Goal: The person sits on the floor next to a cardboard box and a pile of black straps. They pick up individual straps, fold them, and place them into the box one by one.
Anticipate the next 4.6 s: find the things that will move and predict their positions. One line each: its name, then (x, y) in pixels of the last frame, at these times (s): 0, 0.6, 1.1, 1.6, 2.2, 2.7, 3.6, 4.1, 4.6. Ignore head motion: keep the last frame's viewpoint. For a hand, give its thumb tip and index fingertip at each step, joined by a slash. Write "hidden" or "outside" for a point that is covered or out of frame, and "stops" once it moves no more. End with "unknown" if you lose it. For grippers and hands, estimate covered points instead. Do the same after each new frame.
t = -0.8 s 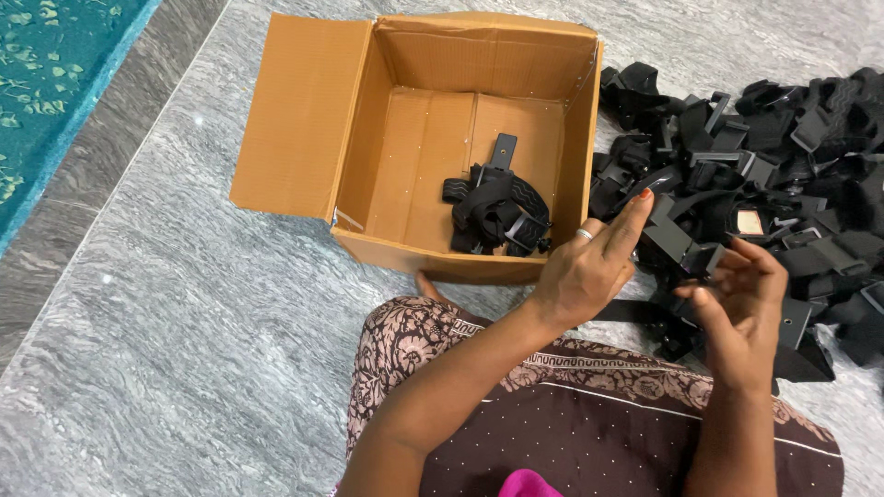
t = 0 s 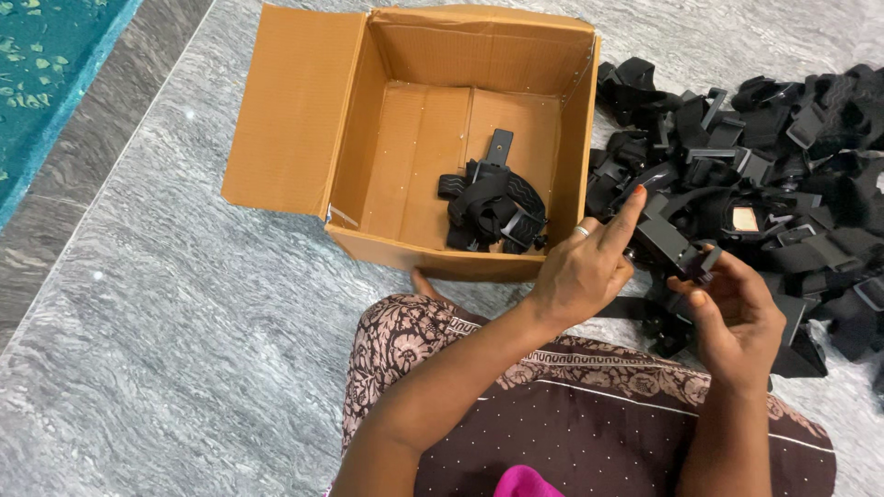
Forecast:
black head strap with phone clamp: (666, 239) (673, 243) (669, 252) (664, 255) (652, 246) (651, 244) (656, 254) stops
left hand: (618, 254)/(635, 184) (623, 252)/(645, 197) (625, 252)/(647, 202) (622, 250)/(647, 204) (615, 267)/(626, 201) (612, 266)/(618, 201) (616, 264)/(635, 203) (621, 265)/(643, 204) (628, 268)/(647, 202)
right hand: (693, 287)/(711, 253) (713, 288)/(716, 279) (731, 289)/(715, 290) (688, 315)/(719, 289) (697, 284)/(706, 273) (707, 288)/(713, 274) (707, 288)/(692, 289) (687, 292)/(696, 278) (695, 282)/(684, 293)

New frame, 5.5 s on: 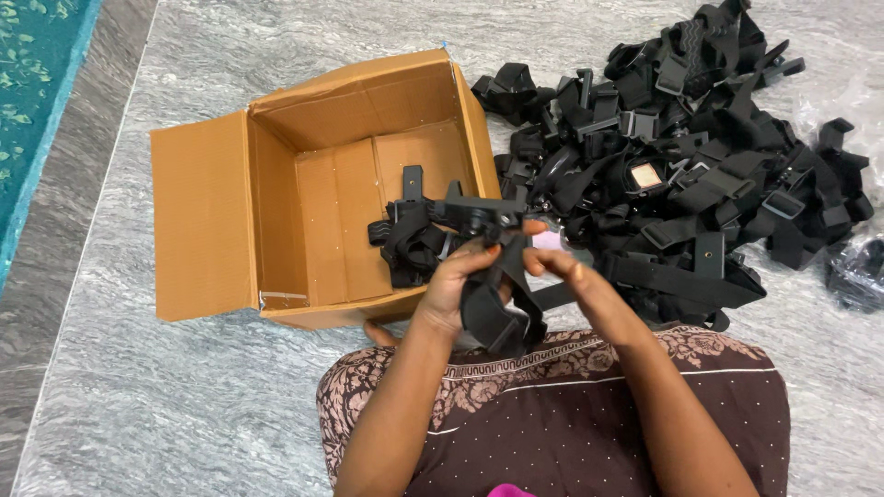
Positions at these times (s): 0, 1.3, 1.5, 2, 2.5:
black head strap with phone clamp: (497, 269) (569, 228) (576, 236) (652, 235) (749, 336)
left hand: (496, 244)/(536, 224) (491, 239)/(478, 214) (499, 226)/(479, 209) (510, 254)/(534, 221) (616, 331)/(622, 290)
right hand: (579, 268)/(527, 256) (666, 228)/(683, 185) (684, 253)/(675, 198) (742, 253)/(747, 203) (757, 309)/(787, 289)

